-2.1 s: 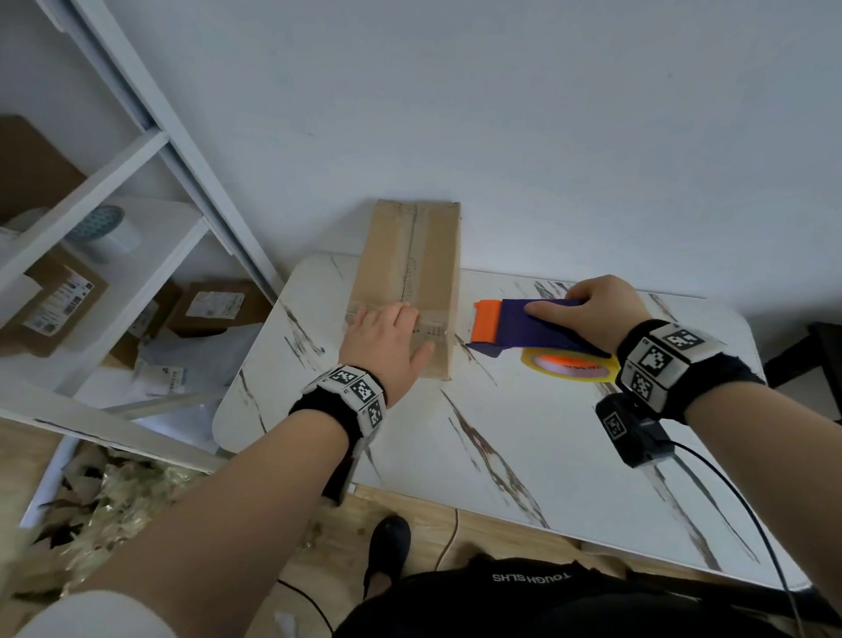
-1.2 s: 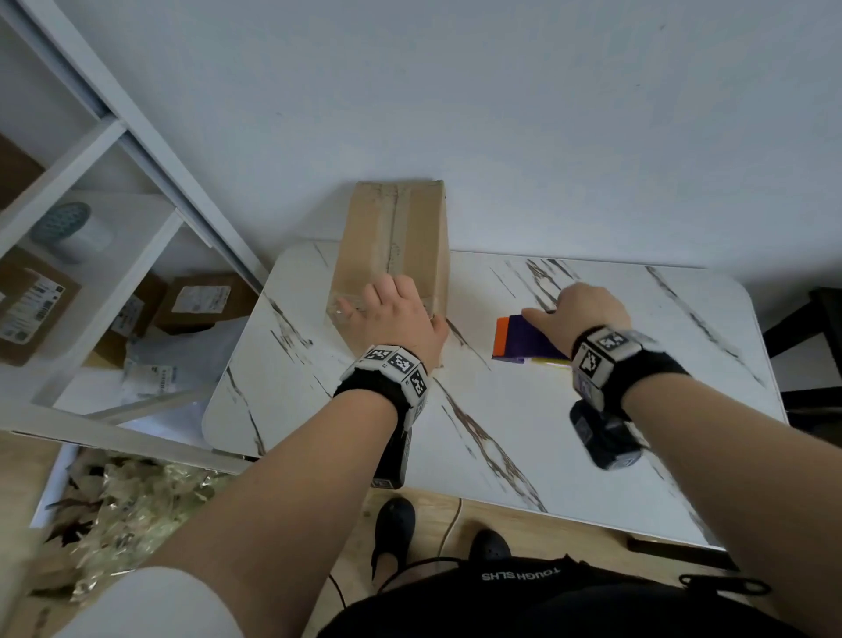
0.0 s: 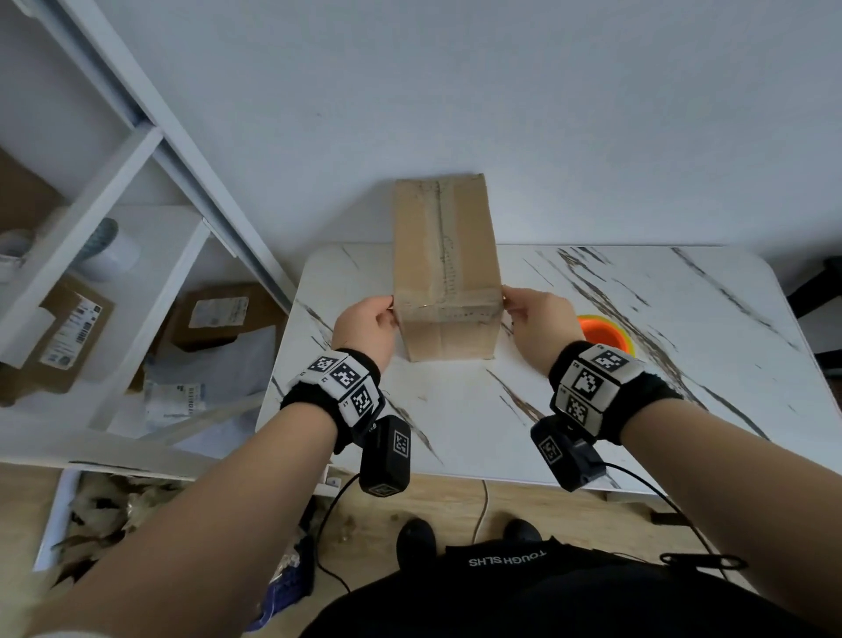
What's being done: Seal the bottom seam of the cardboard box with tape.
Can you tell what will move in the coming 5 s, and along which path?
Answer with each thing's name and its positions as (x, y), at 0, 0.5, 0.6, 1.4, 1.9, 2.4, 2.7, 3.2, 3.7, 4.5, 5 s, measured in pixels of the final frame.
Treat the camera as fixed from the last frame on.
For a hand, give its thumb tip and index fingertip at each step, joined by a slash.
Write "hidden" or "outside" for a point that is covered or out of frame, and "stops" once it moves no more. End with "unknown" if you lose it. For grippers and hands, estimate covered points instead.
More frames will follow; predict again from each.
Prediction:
brown cardboard box: (446, 266) (441, 270) (441, 269) (442, 269) (441, 265) (441, 269) (444, 268) (445, 268) (437, 284) (405, 304) (405, 301)
left hand: (380, 318)/(402, 310) (409, 311)/(399, 306) (409, 311)/(399, 307) (414, 309)/(404, 272) (398, 309)/(401, 285) (409, 330)/(412, 303) (421, 308)/(434, 297) (403, 312)/(420, 281) (405, 321)/(446, 296) (385, 334)/(368, 272) (383, 333)/(376, 282)
right hand: (524, 314)/(489, 294) (490, 316)/(491, 305) (490, 316)/(491, 305) (479, 321)/(502, 311) (442, 352)/(442, 330) (465, 322)/(474, 330) (483, 324)/(472, 310) (493, 314)/(486, 308) (515, 309)/(501, 291) (456, 337)/(444, 291) (430, 333)/(426, 308)

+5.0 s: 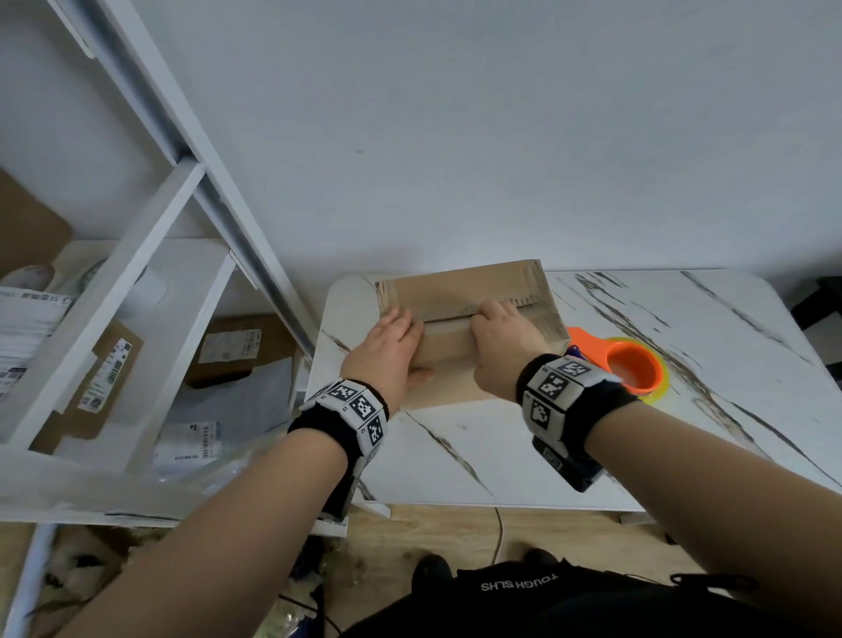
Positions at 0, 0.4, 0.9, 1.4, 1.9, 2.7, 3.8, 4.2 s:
brown cardboard box: (463, 329) (458, 330) (453, 335) (448, 317) (461, 300) (497, 285) (531, 320) (531, 320)
orange and purple tape dispenser: (616, 363) (616, 363) (616, 363) (616, 363) (616, 363) (614, 351) (637, 249) (641, 270)
left hand: (434, 361)/(422, 311) (427, 363)/(418, 314) (380, 360)/(407, 315) (424, 356)/(427, 343) (443, 340)/(445, 337) (485, 334)/(486, 300) (493, 214)/(502, 215) (481, 224)/(488, 240)
right hand: (484, 359)/(475, 334) (471, 358)/(474, 326) (535, 338)/(521, 307) (459, 360)/(446, 337) (473, 343)/(463, 329) (606, 372)/(616, 345) (595, 191)/(608, 200) (566, 211)/(572, 233)

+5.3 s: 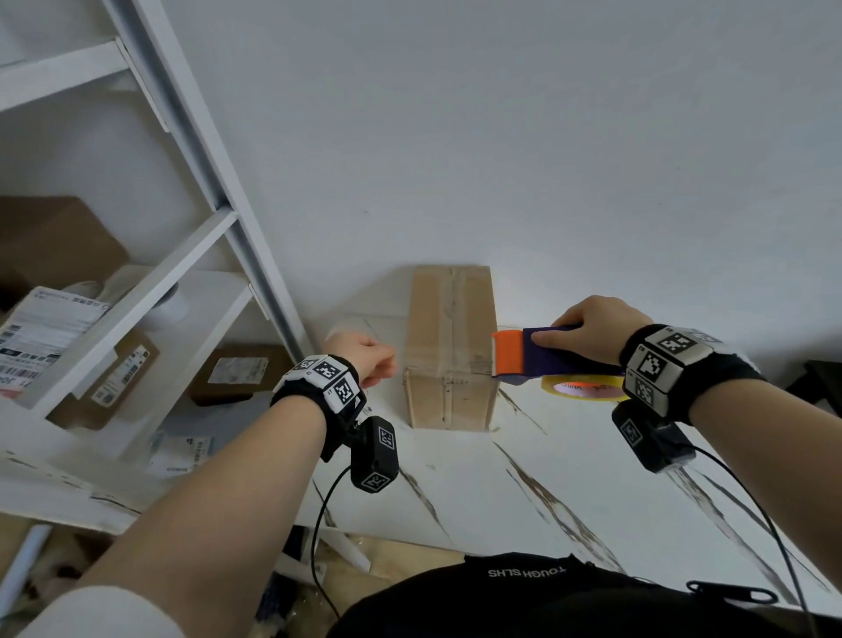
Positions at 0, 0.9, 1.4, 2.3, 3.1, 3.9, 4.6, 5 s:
brown cardboard box: (450, 345) (450, 345) (464, 332) (488, 326) (520, 333) (517, 332) (521, 343) (501, 338)
orange and purple tape dispenser: (555, 362) (556, 375) (552, 379) (556, 381) (581, 390) (579, 390) (594, 404) (604, 423)
left hand: (392, 348)/(392, 354) (407, 371)/(389, 371) (426, 361)/(428, 346) (486, 395)/(493, 353) (487, 400)/(500, 359) (481, 391)/(494, 352) (489, 390)/(500, 349) (486, 386)/(495, 346)
right hand: (535, 335)/(547, 345) (537, 347)/(546, 358) (534, 349)/(541, 363) (538, 351)/(543, 363) (560, 355)/(569, 369) (545, 370)/(559, 374) (557, 380)/(580, 387) (588, 417)/(604, 414)

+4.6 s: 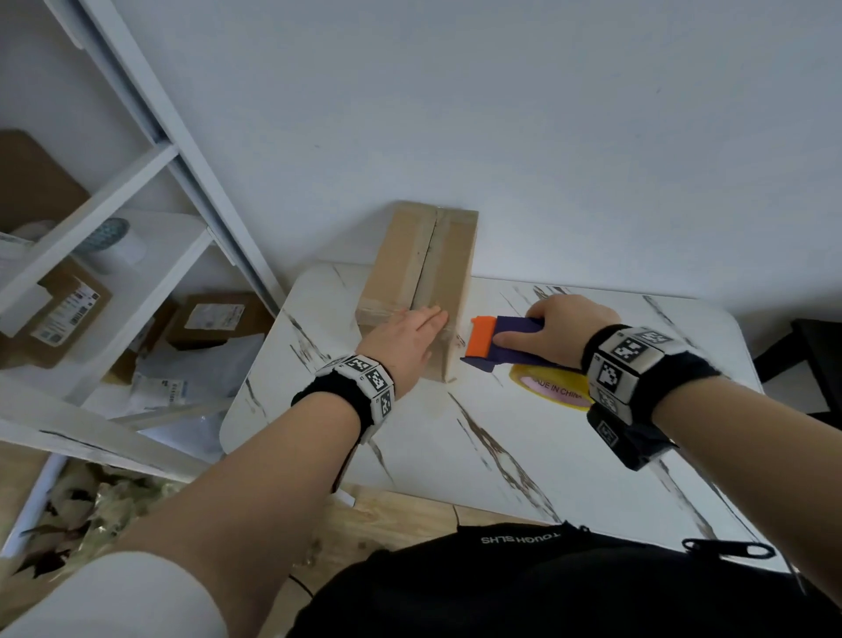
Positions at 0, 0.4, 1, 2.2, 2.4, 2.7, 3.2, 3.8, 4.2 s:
orange and purple tape dispenser: (529, 357) (549, 377) (516, 349) (527, 355) stops
left hand: (430, 340)/(445, 298) (426, 336)/(440, 294) (425, 337)/(441, 302) (342, 315)/(366, 293) (348, 318)/(373, 292) (359, 319)/(377, 293) (365, 326)/(373, 294) (375, 321)/(385, 298) (375, 322)/(385, 308)
right hand: (497, 331)/(525, 339) (536, 371)/(553, 368) (510, 356)/(514, 349) (453, 338)/(433, 328) (464, 337)/(447, 336) (438, 329)/(442, 328) (439, 332)/(435, 337) (435, 331)/(435, 322) (407, 332)/(417, 322)

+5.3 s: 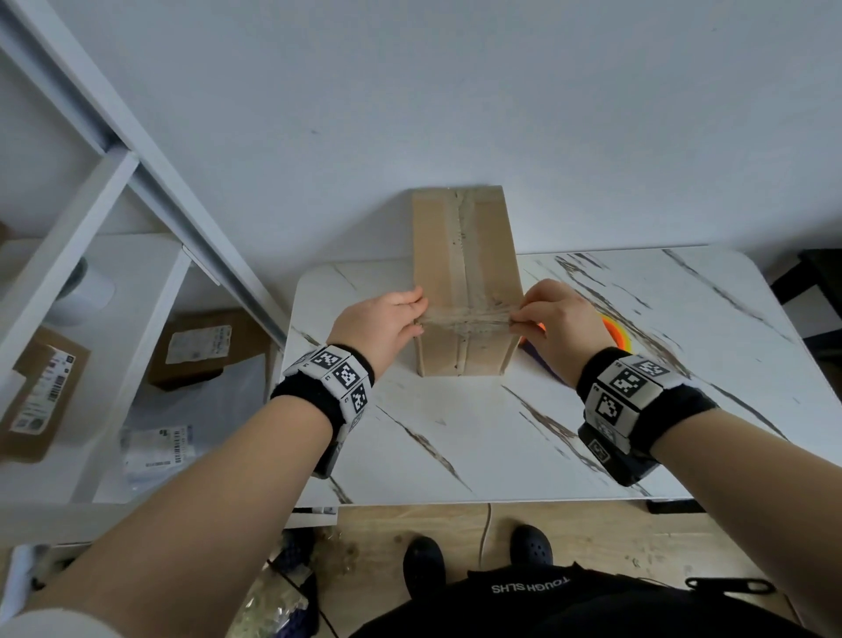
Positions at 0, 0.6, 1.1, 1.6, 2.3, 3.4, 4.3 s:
brown cardboard box: (464, 280) (427, 311) (411, 332) (408, 334) (415, 310) (432, 243) (430, 239)
orange and purple tape dispenser: (608, 335) (608, 335) (608, 335) (608, 335) (608, 335) (608, 335) (554, 282)
left hand: (418, 321)/(427, 290) (453, 371)/(448, 372) (403, 365)/(387, 299) (386, 368)/(368, 314) (373, 334)/(361, 275) (426, 272)/(407, 209) (487, 264)/(469, 216)
right hand: (520, 329)/(517, 327) (481, 334)/(506, 304) (472, 361)/(464, 305) (430, 374)/(442, 318) (466, 335)/(470, 280) (516, 305)/(552, 266) (546, 299)/(550, 278)

